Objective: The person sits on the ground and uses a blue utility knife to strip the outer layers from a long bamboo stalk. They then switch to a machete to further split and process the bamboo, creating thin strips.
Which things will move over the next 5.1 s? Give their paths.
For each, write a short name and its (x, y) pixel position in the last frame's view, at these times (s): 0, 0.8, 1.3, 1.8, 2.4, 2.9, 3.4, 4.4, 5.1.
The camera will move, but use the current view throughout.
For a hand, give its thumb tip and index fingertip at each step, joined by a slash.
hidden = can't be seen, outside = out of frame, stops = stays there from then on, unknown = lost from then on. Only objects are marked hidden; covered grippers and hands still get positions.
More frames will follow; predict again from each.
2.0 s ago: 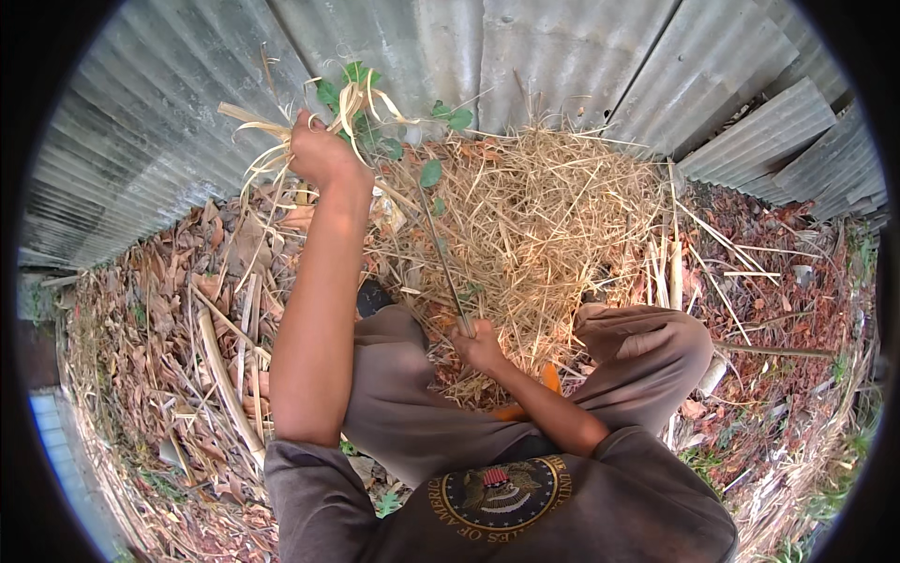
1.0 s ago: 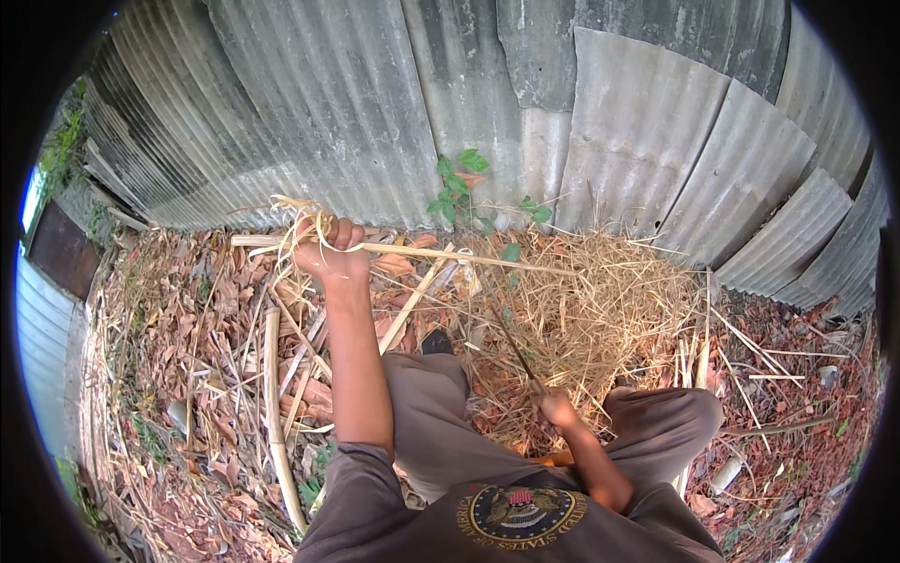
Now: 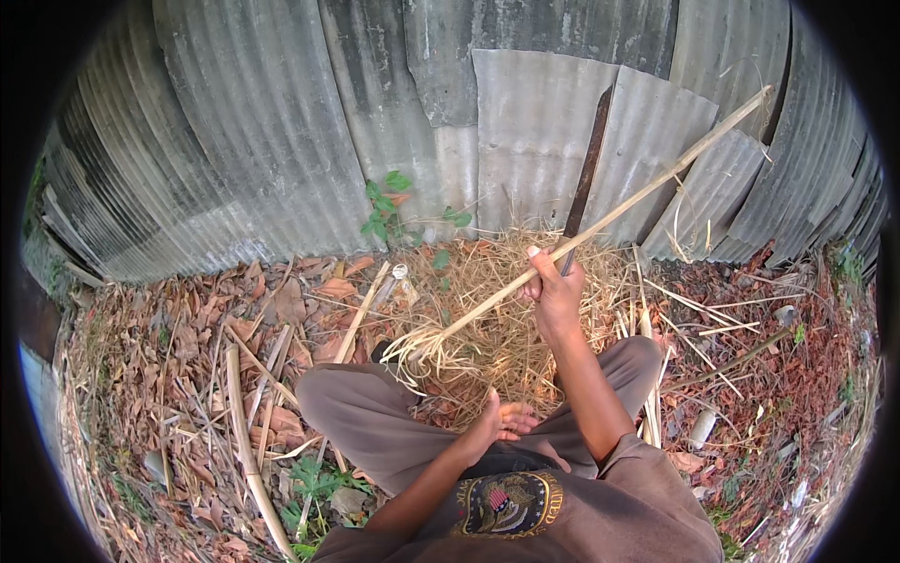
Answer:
long pale bamboo strip: (579, 238) (500, 190) (467, 213) (437, 206) (422, 198) (420, 194) (421, 211) (426, 222) (414, 230)
machete with wooden handle: (585, 183) (504, 269) (550, 267) (490, 306) (481, 319) (491, 305) (490, 308) (472, 334) (476, 338)
left hand: (500, 393)/(530, 412) (540, 155)/(525, 141) (477, 127)/(472, 136) (441, 177)/(447, 193) (440, 186)/(432, 183) (427, 185)/(423, 179) (412, 158)/(424, 174) (415, 158)/(441, 178) (386, 166)/(419, 187)
right hand: (533, 249)/(541, 260) (494, 305)/(501, 292) (544, 307)/(550, 313) (487, 351)/(491, 354) (480, 362)/(481, 362) (485, 355)/(488, 354) (482, 352)/(485, 352) (477, 374)/(482, 381) (478, 374)/(478, 380)

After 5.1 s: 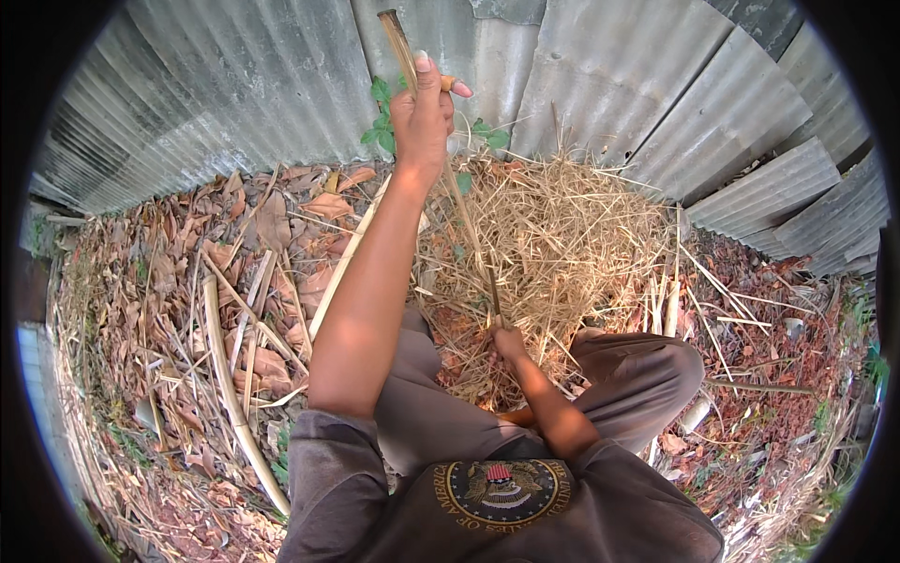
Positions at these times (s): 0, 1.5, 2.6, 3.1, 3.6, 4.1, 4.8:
long pale bamboo strip: (447, 172) (430, 165) (445, 163) (436, 166) (434, 162) (426, 166) (421, 181)
left hand: (412, 67)/(460, 103) (379, 64)/(406, 103) (404, 59)/(424, 110) (394, 75)/(416, 121) (398, 68)/(419, 114) (364, 85)/(402, 124) (345, 103)/(389, 139)
right hand: (491, 330)/(490, 337) (492, 320)/(493, 324) (494, 312)/(495, 317) (482, 334)/(482, 339) (481, 335)/(483, 340) (474, 319)/(475, 323) (491, 321)/(492, 323)

